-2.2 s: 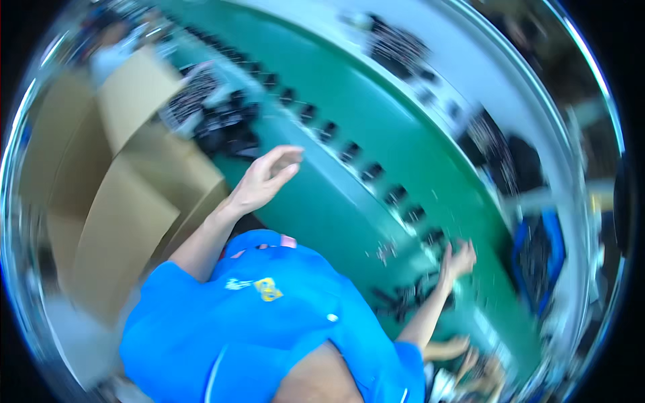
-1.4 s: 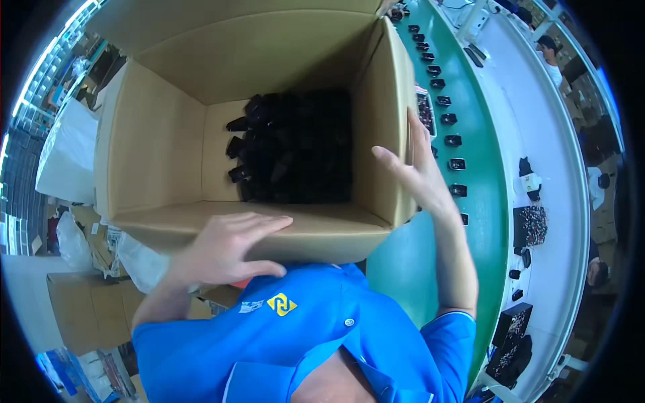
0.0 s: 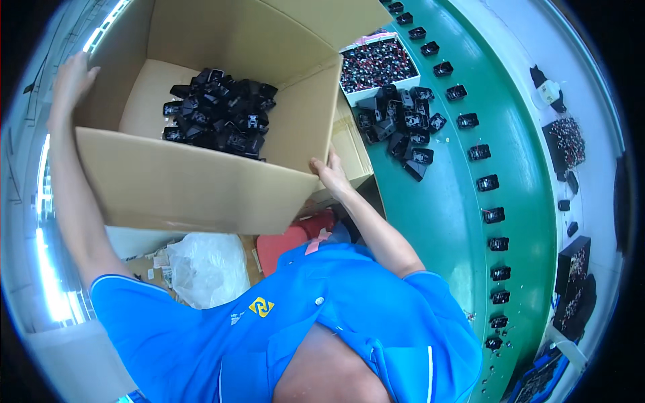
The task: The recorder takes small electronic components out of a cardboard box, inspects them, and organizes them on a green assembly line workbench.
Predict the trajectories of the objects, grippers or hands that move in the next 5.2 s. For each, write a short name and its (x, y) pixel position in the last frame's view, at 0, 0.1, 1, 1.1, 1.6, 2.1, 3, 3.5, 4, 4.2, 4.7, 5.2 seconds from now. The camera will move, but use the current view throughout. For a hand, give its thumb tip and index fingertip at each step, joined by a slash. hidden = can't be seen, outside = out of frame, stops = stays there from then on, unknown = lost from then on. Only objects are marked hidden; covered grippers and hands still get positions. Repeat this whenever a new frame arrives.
large cardboard box: (207, 116) (222, 116) (259, 126) (256, 120) (226, 122) (233, 110) (231, 108) (230, 84) stops
bunch of black plastic housings: hidden hidden hidden hidden hidden hidden hidden hidden (279, 109) (288, 106) (328, 80) (421, 129)
left hand: (88, 68)/(84, 59) (97, 77)/(91, 66) (123, 69)/(120, 47) (113, 91)/(111, 67) (291, 43)/(266, 29) (251, 104)/(232, 108) (235, 140)/(224, 145) (230, 124)/(227, 130) (261, 101)/(255, 113) (270, 95)/(265, 107) (310, 73)/(314, 79) (409, 115)/(412, 113)
right hand: (314, 161)/(321, 141) (328, 168)/(336, 150) (338, 171)/(347, 155) (339, 173)/(347, 158) (334, 183)/(342, 169) (332, 183)/(340, 173) (336, 161)/(342, 152) (311, 127)/(322, 99) (284, 107)/(293, 94) (285, 102)/(291, 95) (330, 79)/(338, 68) (423, 130)/(436, 126)

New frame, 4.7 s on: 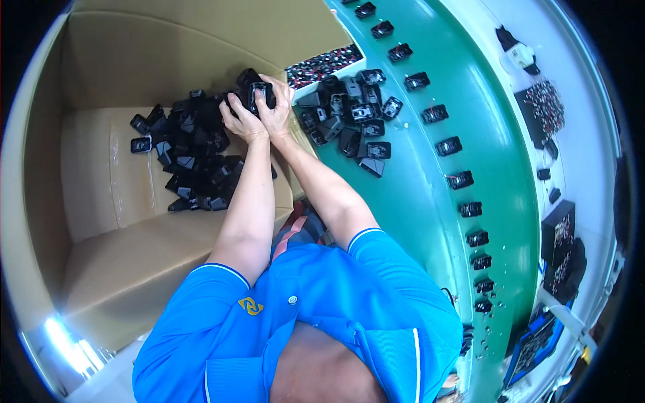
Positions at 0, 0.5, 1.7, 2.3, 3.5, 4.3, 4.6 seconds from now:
bunch of black plastic housings: (254, 95) (368, 122) (387, 149) (387, 149) (387, 149) hidden hidden
bunch of black plastic housings: hidden hidden hidden (208, 132) (308, 105) (334, 48) (327, 62)
left hand: (231, 98)/(238, 98) (352, 112)/(355, 106) (201, 114)/(191, 118) (170, 139)/(170, 146) (310, 73)/(308, 73) (322, 56)/(322, 49) (231, 59)/(236, 60)
right hand: (256, 96)/(261, 81) (371, 125)/(385, 116) (326, 172)/(336, 147) (237, 122)/(250, 96) (309, 99)/(337, 85) (328, 55)/(350, 35) (326, 68)/(344, 55)

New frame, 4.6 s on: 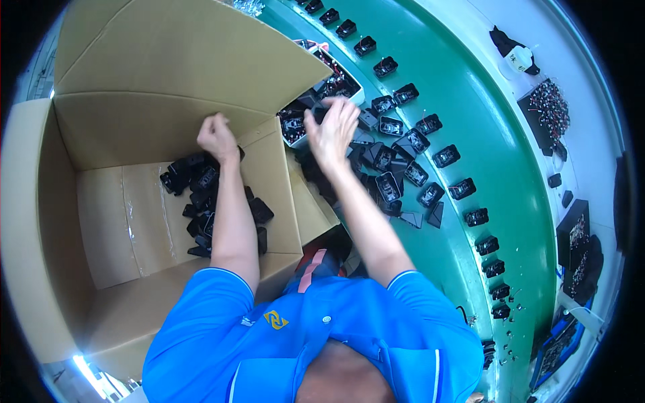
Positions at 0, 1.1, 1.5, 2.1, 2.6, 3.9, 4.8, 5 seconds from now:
bunch of black plastic housings: hidden (207, 174) (206, 170) (203, 167) (205, 160) (439, 256) (435, 256) (429, 250)
left hand: (217, 118)/(223, 117) (178, 168)/(185, 177) (184, 161)/(197, 169) (199, 169)/(198, 168) (205, 159)/(196, 155) (434, 260)/(444, 243) (451, 214)/(457, 204) (449, 221)/(450, 215)
right hand: (310, 117)/(326, 101) (221, 189)/(240, 144) (211, 182)/(226, 148) (205, 187)/(222, 150) (203, 183)/(216, 144) (423, 259)/(452, 261) (456, 255)/(473, 251) (456, 239)/(466, 232)

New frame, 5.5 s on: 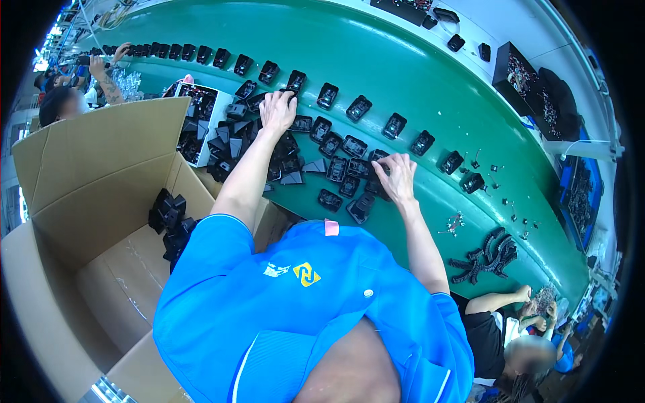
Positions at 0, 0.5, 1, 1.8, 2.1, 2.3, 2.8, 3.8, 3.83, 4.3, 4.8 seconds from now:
bunch of black plastic housings: hidden hidden hidden (176, 211) (179, 210) (182, 211) (180, 211) (213, 158) (221, 152) (252, 134) (305, 145)
left hand: (293, 98)/(290, 96) (258, 88)/(253, 84) (254, 94)/(252, 87) (160, 210)/(156, 210) (161, 212)/(174, 218) (169, 213)/(183, 219) (176, 220)/(186, 218) (205, 155)/(202, 151) (212, 150)/(208, 146) (251, 126)/(240, 117) (297, 145)/(298, 127)
right hand: (376, 166)/(380, 164) (396, 172)/(397, 170) (399, 177)/(400, 174) (197, 211)/(201, 185) (192, 222)/(191, 187) (192, 227)/(189, 188) (192, 230)/(181, 190) (217, 188)/(222, 156) (220, 185)/(226, 153) (243, 155)/(270, 137) (313, 159)/(341, 140)

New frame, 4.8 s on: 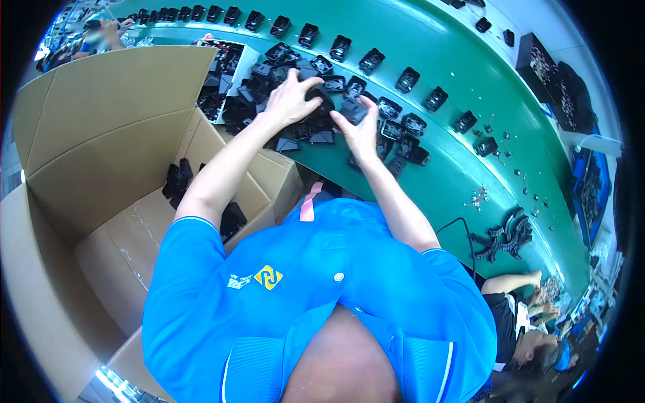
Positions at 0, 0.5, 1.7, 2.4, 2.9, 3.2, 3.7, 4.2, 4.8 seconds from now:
bunch of small wired components: hidden hidden hidden (489, 138) (482, 121) (498, 138) (491, 149) (486, 121) (498, 220)
left hand: (316, 100)/(318, 82) (348, 111)/(348, 94) (366, 87)/(367, 76) (377, 107)/(380, 97) (349, 127)/(354, 117) (350, 139)/(352, 129) (363, 149)/(366, 139) (356, 151)/(359, 142) (381, 156)/(384, 147)
right hand: (334, 116)/(365, 98) (435, 162)/(454, 160) (418, 161)/(436, 139) (478, 131)/(482, 126) (470, 113)/(469, 111) (493, 126)/(495, 127) (478, 148)/(481, 141) (474, 115)/(476, 111) (481, 212)/(489, 208)

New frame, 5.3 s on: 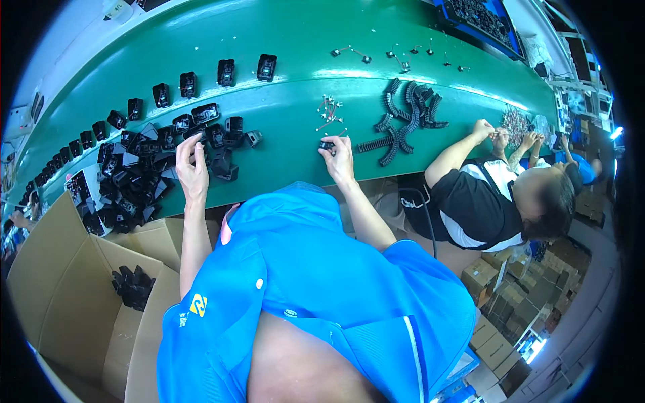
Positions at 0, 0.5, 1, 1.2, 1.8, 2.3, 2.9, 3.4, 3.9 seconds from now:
black plastic housing: (206, 113) (206, 113) (206, 113) (206, 113) (232, 107) (230, 96) (233, 91) (247, 92) (254, 94)
small black wired component: (336, 53) (336, 53) (336, 53) (328, 53) (317, 69) (314, 69) (225, 92) hidden hidden
left hand: (200, 146)/(201, 138) (198, 153)/(199, 145) (219, 136)/(216, 126) (228, 131)/(221, 121) (224, 114)/(226, 106) (226, 95)/(231, 78) (217, 94)/(224, 78) (242, 104)/(234, 83) (246, 108)/(247, 92)
right hand: (322, 151)/(324, 140) (329, 154)/(333, 140) (338, 71)/(343, 62) (324, 61)/(324, 62) (312, 74)/(315, 71) (317, 74)/(318, 71) (236, 105)/(240, 102) (247, 110)/(251, 105) (253, 117)/(259, 111)

